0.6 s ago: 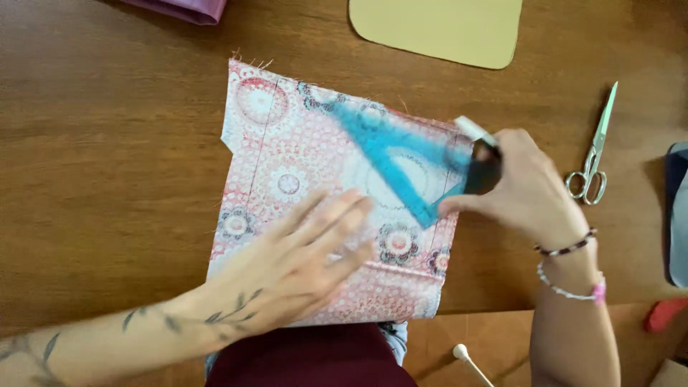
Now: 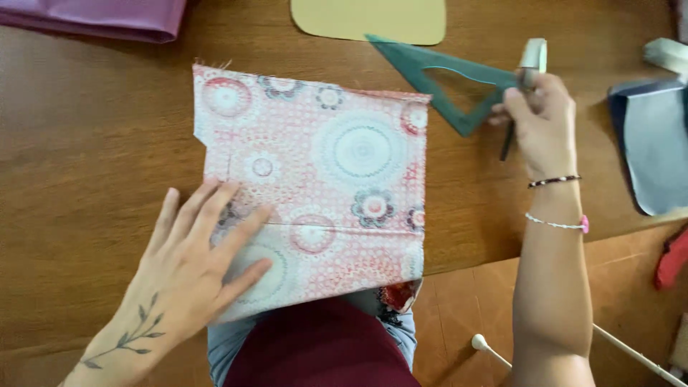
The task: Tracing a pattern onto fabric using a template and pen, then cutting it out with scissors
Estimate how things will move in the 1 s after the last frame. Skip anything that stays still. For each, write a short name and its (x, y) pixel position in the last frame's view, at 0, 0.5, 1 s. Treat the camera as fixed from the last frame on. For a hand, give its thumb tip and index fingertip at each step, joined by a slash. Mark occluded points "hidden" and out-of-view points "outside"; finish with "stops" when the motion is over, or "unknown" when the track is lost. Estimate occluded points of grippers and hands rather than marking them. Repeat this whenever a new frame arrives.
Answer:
teal triangular set square: (457, 82) (440, 76) (440, 76)
black pen with white cap: (514, 116) (469, 94) (469, 94)
silver metal scissors: (534, 75) (542, 109) (545, 98)
left hand: (269, 263)/(267, 209) (274, 235)/(267, 184) (396, 102)/(364, 65)
right hand: (509, 91)/(514, 78) (541, 121)/(559, 128) (543, 136)/(569, 126)

